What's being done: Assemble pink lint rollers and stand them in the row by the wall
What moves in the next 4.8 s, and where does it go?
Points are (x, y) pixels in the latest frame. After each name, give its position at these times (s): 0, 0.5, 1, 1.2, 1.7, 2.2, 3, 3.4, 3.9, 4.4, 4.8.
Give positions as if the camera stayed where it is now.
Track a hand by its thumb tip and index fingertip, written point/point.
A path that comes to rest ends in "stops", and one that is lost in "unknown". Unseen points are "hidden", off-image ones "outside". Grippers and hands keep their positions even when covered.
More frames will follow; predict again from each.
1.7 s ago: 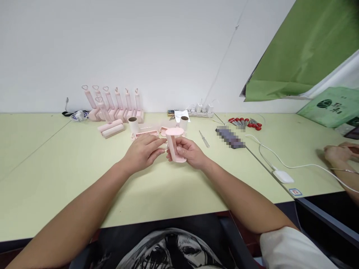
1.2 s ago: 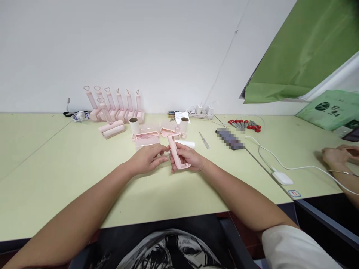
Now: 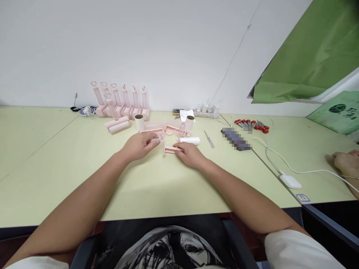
white adhesive roll: (190, 140) (190, 140) (190, 140) (190, 140) (190, 140) (190, 140) (191, 142) (196, 141) (196, 139) (195, 138) (181, 137)
round pink end cap: hidden hidden hidden hidden hidden hidden hidden (203, 133) (203, 132) (203, 133) (195, 134)
translucent pink handle: hidden (168, 153) (171, 148) (172, 138) (173, 145) (158, 148) hidden hidden hidden hidden hidden
pink heart-loop handle cap: hidden hidden hidden (160, 140) (136, 145) stops
left hand: (158, 141)/(155, 144) (172, 160)/(170, 151) (172, 151)/(167, 147) (168, 141)/(163, 137) (136, 149)/(136, 147) (154, 152)/(155, 147) (125, 136)/(120, 136) (134, 134)/(126, 136) (129, 137)/(126, 129) (127, 148)/(128, 142) (156, 139)/(154, 130)
right hand: (176, 151)/(171, 148) (173, 148)/(173, 149) (182, 140)/(179, 142) (186, 136)/(183, 137) (173, 145)/(176, 142) (157, 153)/(161, 150) (195, 146)/(194, 138) (198, 136)/(198, 128) (199, 135)/(200, 126) (197, 138)/(201, 128) (187, 135)/(194, 131)

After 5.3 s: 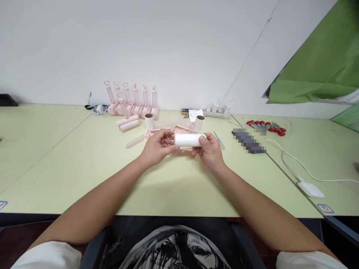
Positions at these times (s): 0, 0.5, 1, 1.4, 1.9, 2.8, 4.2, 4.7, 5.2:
pink roller frame: (184, 153) (184, 153) (184, 153) (184, 153) (184, 153) (181, 153) (167, 152) stops
white adhesive roll: (189, 140) (188, 146) (182, 158) (178, 141) (160, 145) (140, 138) (139, 134) (144, 132) (144, 132)
round pink end cap: (173, 140) (172, 146) (162, 167) stops
round pink end cap: (204, 140) hidden hidden hidden hidden (177, 167) stops
left hand: (180, 148)/(174, 136) (176, 155)/(167, 144) (161, 168)/(161, 162) (168, 145)/(167, 137) (162, 142)/(155, 141) (144, 135)/(137, 134) (136, 142)/(132, 141) (139, 142)/(136, 137) (142, 134)/(136, 138)
right hand: (200, 135)/(201, 139) (194, 143)/(202, 141) (187, 162)/(198, 161) (191, 148)/(192, 151) (172, 172)/(168, 164) (188, 154)/(186, 152) (181, 155)/(178, 151) (194, 143)/(191, 141) (219, 140)/(217, 137)

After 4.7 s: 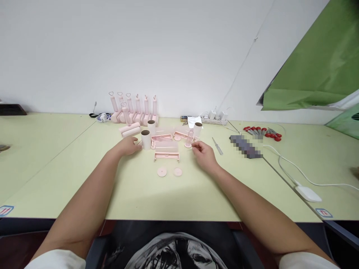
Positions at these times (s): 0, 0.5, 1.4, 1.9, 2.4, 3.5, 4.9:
white adhesive roll: (146, 140) (146, 140) (146, 140) (146, 140) (145, 139) (164, 150) (175, 158)
round pink end cap: (178, 173) (178, 173) (178, 173) (178, 173) (177, 171) (182, 160) (182, 153)
slim metal tool: (218, 146) (215, 141) (213, 142) stops
left hand: (141, 148)/(138, 143) (143, 140)/(137, 143) (156, 145)/(156, 145) (147, 135)/(145, 127) (150, 139)/(144, 129) (168, 153)/(167, 144) (182, 167)/(183, 153)
right hand: (194, 148)/(191, 146) (218, 145)/(216, 142) (194, 144)/(191, 144) (186, 153)/(184, 153) (176, 169)/(175, 166) (181, 162)/(177, 157) (183, 160)/(180, 152)

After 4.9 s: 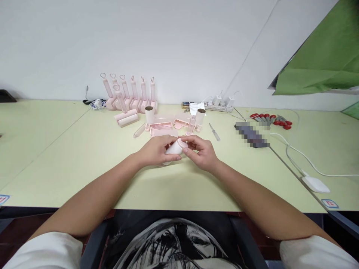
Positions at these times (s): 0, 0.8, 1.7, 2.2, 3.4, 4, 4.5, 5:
white adhesive roll: (174, 149) (175, 149) (174, 148) (174, 146) (164, 129) (177, 134) (179, 135) (187, 140)
round pink end cap: hidden hidden hidden hidden (177, 146) (192, 133) (192, 134) (192, 131)
left hand: (182, 158)/(183, 143) (181, 158)/(183, 142) (180, 158)/(181, 142) (180, 156)/(179, 142) (159, 119)/(155, 124) (168, 126)/(174, 127) (167, 127)/(176, 130) (182, 137)/(184, 151)
right hand: (183, 150)/(181, 142) (184, 150)/(179, 143) (183, 150)/(180, 145) (181, 151)/(178, 144) (178, 153)/(177, 149) (192, 141)/(192, 132) (192, 143)/(192, 134) (181, 150)/(190, 130)

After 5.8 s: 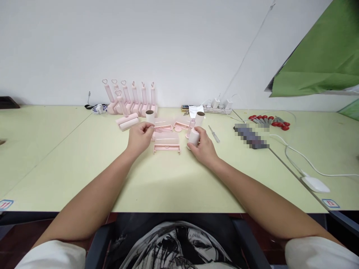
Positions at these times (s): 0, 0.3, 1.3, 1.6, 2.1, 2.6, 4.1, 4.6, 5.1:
translucent pink handle: (141, 134) (141, 134) (141, 134) (141, 134) (141, 134) (139, 133) (173, 143) (175, 150) (175, 152)
pink heart-loop handle cap: hidden hidden hidden (148, 137) (187, 143) (186, 144) (190, 144) (188, 150) (187, 152)
left hand: (152, 128)/(154, 128) (142, 123)/(144, 124) (146, 140)/(149, 140) (144, 136)/(145, 136) (187, 150)/(182, 151) (141, 128)/(140, 126) (170, 148)/(171, 143) (175, 155)/(178, 153) (176, 156)/(180, 155)
right hand: (190, 144)/(193, 129) (191, 141)/(199, 122) (193, 149)/(188, 147) (194, 148)/(188, 147) (183, 150)/(187, 137) (183, 149)/(181, 138) (188, 149)/(184, 144) (186, 154)/(180, 150) (187, 156)/(180, 152)

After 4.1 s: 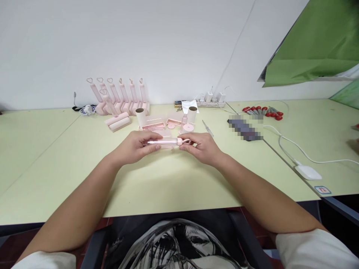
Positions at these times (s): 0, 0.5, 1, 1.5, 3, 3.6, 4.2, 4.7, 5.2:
white adhesive roll: (188, 132) (188, 132) (188, 132) (188, 132) (188, 132) (185, 137) (186, 136) (183, 140) (182, 139)
translucent pink handle: (163, 142) (165, 149) (165, 151) (168, 152) (129, 127) (132, 142) (132, 141) (124, 144) (124, 144)
pink heart-loop handle cap: (182, 141) (180, 148) (180, 150) (180, 151) (139, 123) (143, 141) (141, 139) hidden hidden
left hand: (161, 147)/(163, 141) (166, 154)/(171, 151) (167, 155)/(172, 153) (168, 157)/(172, 150) (128, 130)/(125, 130) (129, 147)/(128, 145) (133, 144)/(132, 137) (159, 145)/(161, 146) (157, 151)/(155, 153)
right hand: (180, 146)/(176, 141) (178, 152)/(172, 148) (180, 153)/(173, 150) (179, 155)/(177, 156) (198, 122)/(199, 119) (191, 128)/(192, 122) (185, 143)/(185, 123) (186, 136)/(182, 126) (180, 147)/(180, 128)

